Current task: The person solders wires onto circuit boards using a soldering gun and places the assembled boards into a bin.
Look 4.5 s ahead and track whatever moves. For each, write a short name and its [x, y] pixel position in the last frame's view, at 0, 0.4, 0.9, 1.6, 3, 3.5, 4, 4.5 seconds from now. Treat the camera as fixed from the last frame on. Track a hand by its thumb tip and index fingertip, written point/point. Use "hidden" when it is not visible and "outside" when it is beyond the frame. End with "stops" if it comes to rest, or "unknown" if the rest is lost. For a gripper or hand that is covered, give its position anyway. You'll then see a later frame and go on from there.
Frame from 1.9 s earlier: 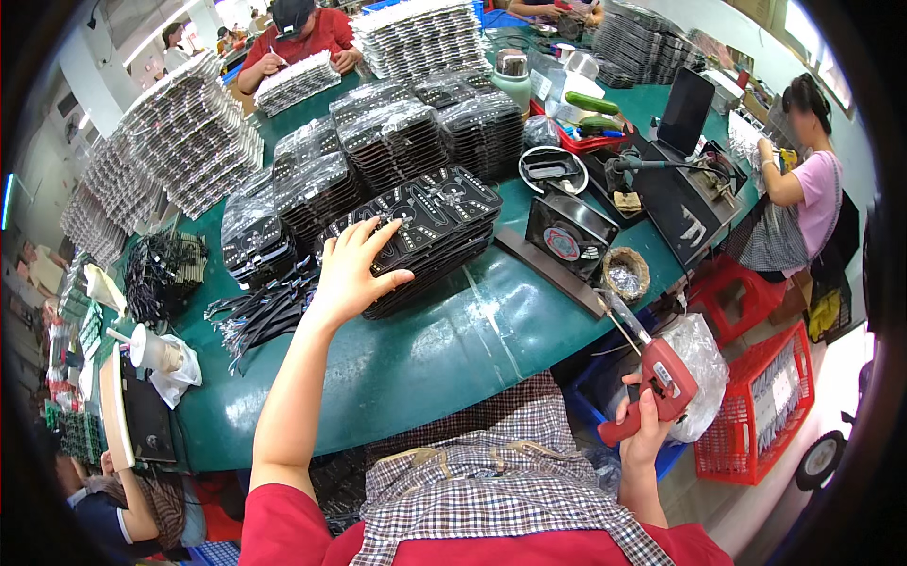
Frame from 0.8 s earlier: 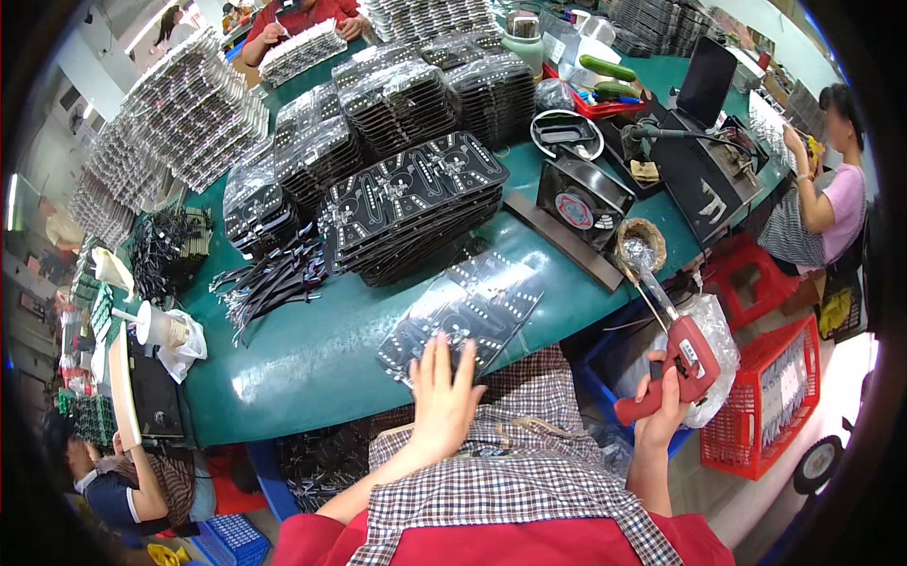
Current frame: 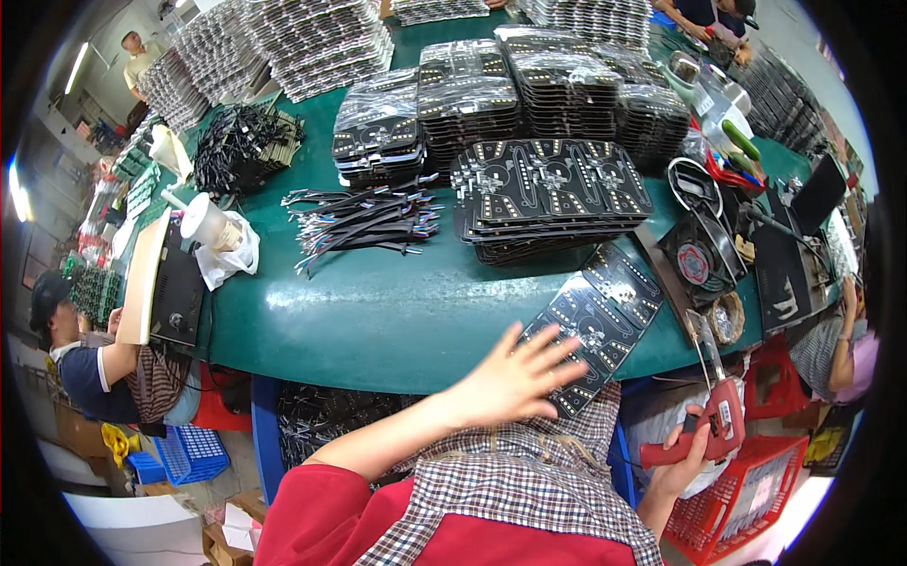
red soldering gun: [723, 415] [718, 424] [701, 440] [639, 472] [632, 470] [637, 469] [629, 477] [632, 480]
black cable with colored leads: hidden [400, 203] [405, 353] [503, 404] [438, 444] stops
left hand: [549, 408]/[581, 367] [389, 211]/[394, 203] [499, 348]/[497, 336] [515, 406]/[529, 391] stops
right hand: [707, 425]/[712, 405] [700, 434]/[709, 412] [680, 452]/[692, 425] [602, 494]/[623, 445] [595, 493]/[606, 452] [603, 492]/[615, 447] [584, 499]/[601, 459] [590, 500]/[607, 461]

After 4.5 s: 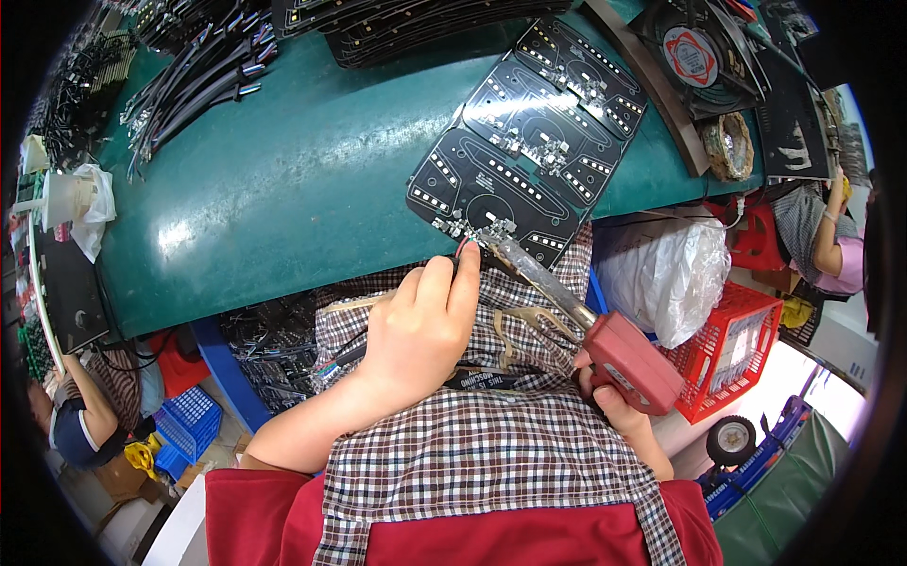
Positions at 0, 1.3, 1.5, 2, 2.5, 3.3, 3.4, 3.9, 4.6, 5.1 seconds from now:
red soldering gun: [631, 362] [634, 365] [634, 365] [636, 370] [625, 371] [629, 364] [626, 362] [726, 365] outside [607, 240]
black circuit board panel: [531, 143] [531, 143] [531, 143] [531, 143] [531, 143] [531, 143] [531, 143] [535, 143] [257, 355] [248, 451]
black circuit board panel: outside outside outside outside outside outside outside outside outside [516, 98]
black cable with colored leads: [351, 357] [466, 251] [466, 251] [463, 256] [467, 256] [471, 245] [471, 245] [337, 358] [258, 425] hidden
left hand: [455, 280]/[469, 249] [467, 278]/[475, 250] [464, 277]/[472, 249] [463, 278]/[474, 251] [465, 282]/[475, 254] [470, 279]/[474, 249] [468, 281]/[472, 250] [469, 278]/[472, 247] [261, 442]/[249, 432] [199, 350]/[190, 337]
right hand: [580, 395]/[593, 332] [579, 397]/[588, 345] [578, 395]/[587, 347] [583, 400]/[591, 350] [573, 396]/[583, 352] [579, 393]/[580, 352] [573, 392]/[577, 349] [656, 400]/[687, 327] outside [600, 249]/[611, 198]

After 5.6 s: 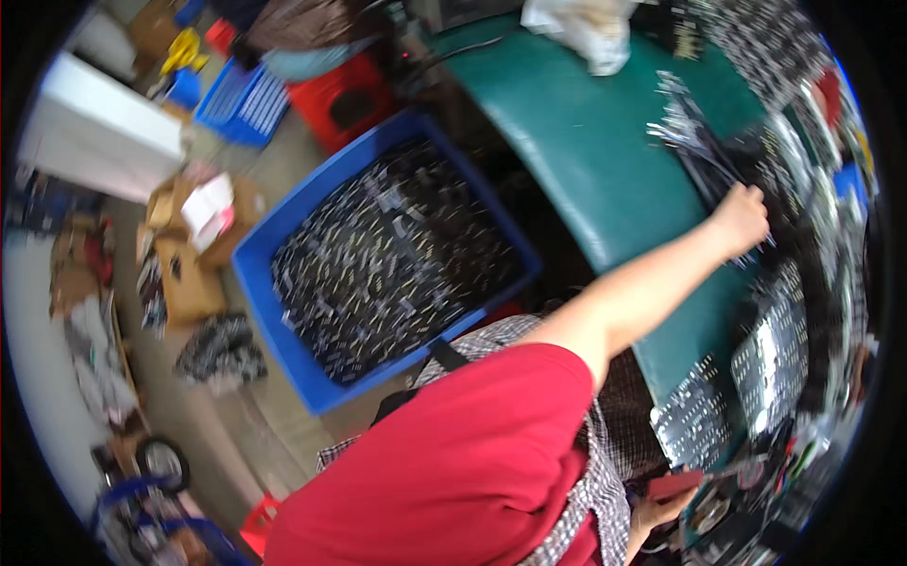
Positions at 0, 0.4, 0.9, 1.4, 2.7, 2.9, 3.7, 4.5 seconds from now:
red soldering gun: [676, 484] [695, 486] [673, 528] [666, 539] [647, 547] [640, 510] [641, 480] [659, 512]
black circuit board panel: [361, 276] [361, 276] [361, 276] [366, 282] [692, 421] [688, 404] [668, 409] [685, 397]
black circuit board panel: [765, 371] [765, 371] [765, 371] [765, 371] [765, 371] [765, 371] [773, 335] [768, 335]
black cable with colored leads: hidden hidden hidden hidden [695, 390] [683, 383] [685, 415] [685, 415]
left hand: [748, 232]/[746, 230] [745, 229]/[743, 225] [374, 207]/[367, 193] [336, 277]/[311, 259] [656, 366]/[662, 332] [631, 359]/[668, 306] [780, 294]/[777, 281] [609, 430]/[656, 423]
right hand: [665, 480]/[694, 487] [685, 473]/[722, 482] [669, 510]/[697, 533] [658, 524]/[689, 547] [645, 520]/[668, 559] [628, 476]/[667, 521] [628, 454]/[666, 499] [647, 485]/[683, 523]

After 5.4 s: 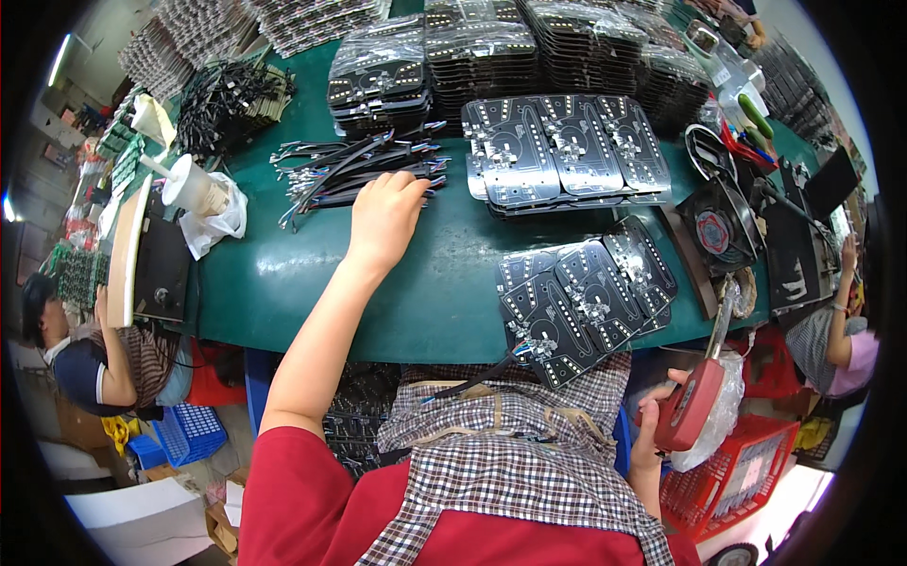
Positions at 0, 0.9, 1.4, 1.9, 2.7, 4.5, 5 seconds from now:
red soldering gun: [692, 405] [694, 416] [684, 413] [667, 418] [668, 414] [655, 438] [658, 436]
black cable with colored leads: hidden [481, 291] [492, 319] [491, 329] stops
left hand: [421, 203]/[423, 186] [545, 318]/[569, 302] [543, 337]/[572, 314] [549, 339]/[567, 316] [544, 343]/[570, 314] [550, 342]/[576, 312] [553, 342]/[575, 314]
right hand: [646, 404]/[699, 375] [673, 442]/[668, 394] [663, 443]/[656, 392] [631, 444]/[642, 391] [651, 433]/[633, 404] [608, 454]/[620, 423] [612, 454]/[619, 421]

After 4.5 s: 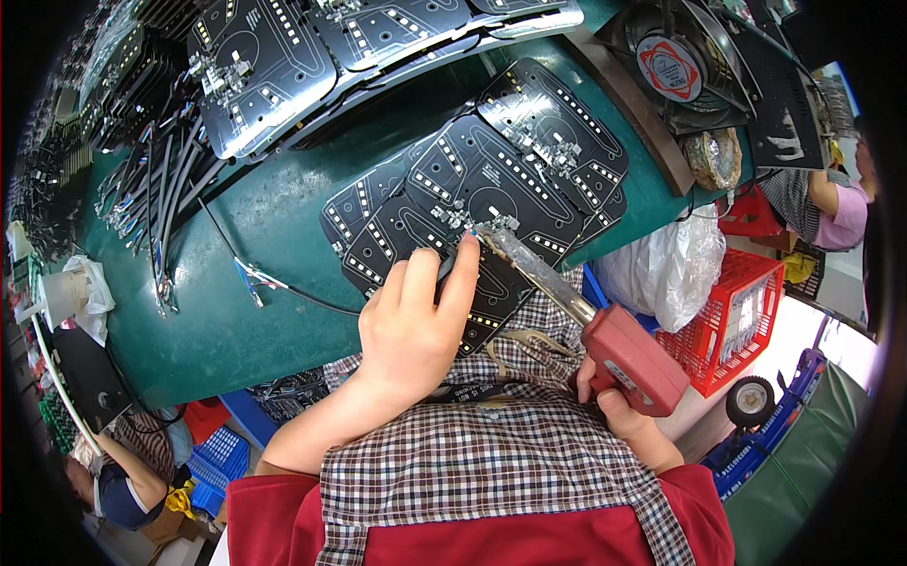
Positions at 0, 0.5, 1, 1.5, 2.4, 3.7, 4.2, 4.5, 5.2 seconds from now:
red soldering gun: [633, 359] [636, 363] [632, 370] [631, 371] [625, 383] [668, 360] [670, 349] [677, 351] [680, 339]
black cable with colored leads: [351, 313] [351, 311] [350, 310] [350, 306] [353, 308] [280, 369] stops
black cable with colored leads: hidden hidden hidden hidden hidden hidden [212, 218] [237, 199] [377, 189]
black cable with colored leads: [210, 218] [210, 218] [210, 218] [210, 218] [210, 218] [210, 218] [200, 261] [200, 254] [200, 237]
left hand: [447, 287]/[468, 238] [451, 285]/[468, 241] [438, 283]/[464, 246] [440, 287]/[471, 248] [459, 286]/[481, 244] [335, 221]/[306, 196] [220, 261]/[191, 217] [242, 219]/[231, 194] [379, 223]/[400, 164]
right hand: [576, 391]/[585, 342] [579, 397]/[581, 345] [585, 408]/[594, 331] [573, 402]/[578, 352] [571, 399]/[568, 374] [635, 390]/[632, 334] [638, 374]/[640, 323] [643, 378]/[646, 325] [649, 377]/[644, 303]

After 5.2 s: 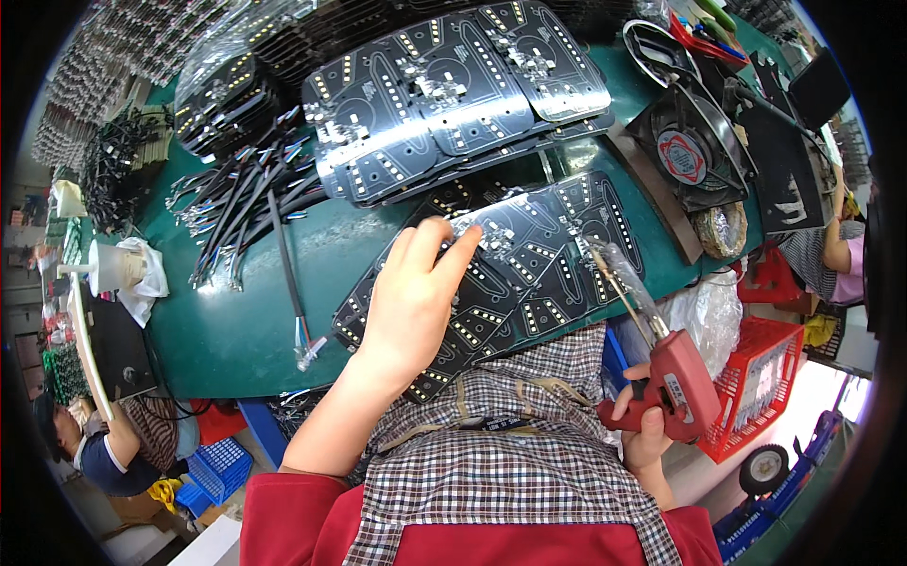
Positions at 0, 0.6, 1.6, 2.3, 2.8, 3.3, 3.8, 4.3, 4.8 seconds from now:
red soldering gun: [682, 383] [631, 348] [632, 353] [629, 361] [631, 356] [626, 356] [636, 362] [632, 362] [625, 369]
black cable with colored leads: [451, 243] [372, 326] [375, 329] [377, 332] [379, 332] [379, 334] [378, 347] [388, 352] [389, 352]
left hand: [448, 271]/[472, 227] [460, 286]/[471, 253] [467, 285]/[473, 251] [467, 288]/[476, 256] [468, 288]/[473, 252] [467, 287]/[473, 251] [471, 288]/[474, 251] [473, 289]/[479, 254] [473, 296]/[483, 251]
right hand: [653, 413]/[654, 355] [605, 381]/[584, 347] [582, 393]/[597, 319] [577, 403]/[595, 335] [579, 394]/[599, 325] [576, 394]/[580, 355] [586, 397]/[602, 327] [585, 397]/[599, 329] [570, 405]/[588, 348]

